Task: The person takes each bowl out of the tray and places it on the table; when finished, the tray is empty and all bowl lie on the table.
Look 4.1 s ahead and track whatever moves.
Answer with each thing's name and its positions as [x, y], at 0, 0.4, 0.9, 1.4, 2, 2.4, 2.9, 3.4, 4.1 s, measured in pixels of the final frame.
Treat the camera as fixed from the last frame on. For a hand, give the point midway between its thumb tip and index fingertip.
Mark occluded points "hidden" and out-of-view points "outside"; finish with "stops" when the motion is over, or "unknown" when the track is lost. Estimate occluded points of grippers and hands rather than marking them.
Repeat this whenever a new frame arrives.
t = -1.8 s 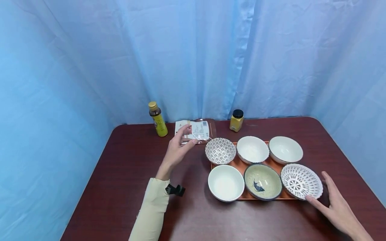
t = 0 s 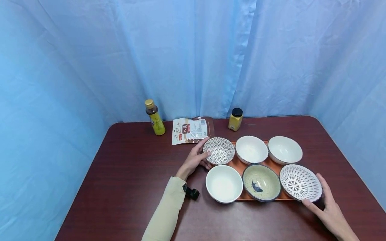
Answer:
small diamond-patterned bowl: [219, 151] [219, 151] [212, 145] [198, 145] [194, 146] stops
left hand: [212, 144] [212, 144] [205, 141] [192, 140] [188, 142] [188, 142] [182, 138] [184, 137] [214, 165]

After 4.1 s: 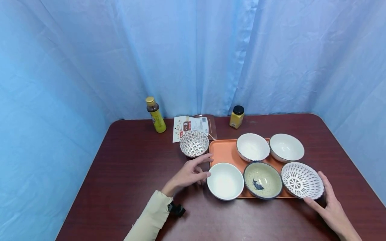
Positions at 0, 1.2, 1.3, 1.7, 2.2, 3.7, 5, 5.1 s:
pale mint-white bowl: [226, 181] [226, 181] [226, 181] [225, 180] [214, 168] [164, 146] stops
left hand: [215, 163] [220, 170] [220, 170] [218, 169] [207, 158] [156, 142] stops

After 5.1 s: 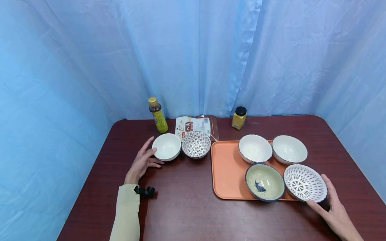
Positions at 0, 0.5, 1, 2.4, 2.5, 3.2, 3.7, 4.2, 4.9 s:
white bowl with scalloped rim: [256, 149] [256, 149] [256, 149] [256, 149] [255, 149] [255, 149] [249, 148] [243, 145] [207, 136]
left hand: [158, 142] [149, 135] [182, 137] [245, 143] [246, 143] [247, 142] [242, 141] [233, 138] [198, 132]

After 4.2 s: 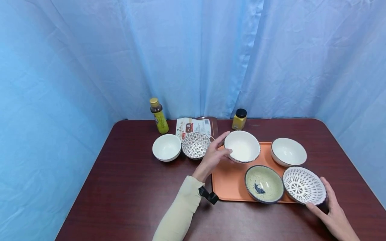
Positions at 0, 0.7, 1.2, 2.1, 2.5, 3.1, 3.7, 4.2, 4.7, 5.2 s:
white bowl with scalloped rim: [242, 147] [207, 137] [192, 136] [159, 136] [146, 137] [137, 145] [139, 148] stops
left hand: [232, 140] [199, 133] [184, 132] [151, 135] [139, 136] [130, 144] [133, 146] [132, 146] [133, 147] [125, 145]

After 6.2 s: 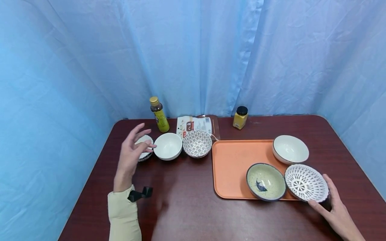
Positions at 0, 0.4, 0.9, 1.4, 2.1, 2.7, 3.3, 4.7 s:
green bowl with blue whale design: [266, 182] [266, 182] [266, 182] [266, 182] [267, 182] [254, 177] [224, 178] [196, 175]
left hand: [150, 132] [187, 138] [232, 157] [253, 168] [259, 172] [246, 168] [217, 170] [189, 168]

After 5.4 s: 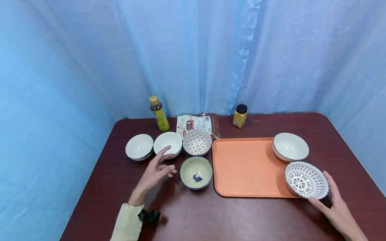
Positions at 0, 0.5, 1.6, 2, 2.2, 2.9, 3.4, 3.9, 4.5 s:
white bowl with thin dark rim: [291, 147] [291, 147] [291, 147] [291, 147] [290, 147] [289, 148] [278, 147] [274, 149] [265, 161]
left hand: [176, 155] [213, 153] [269, 147] [279, 144] [281, 142] [281, 143] [272, 142] [266, 144] [255, 153]

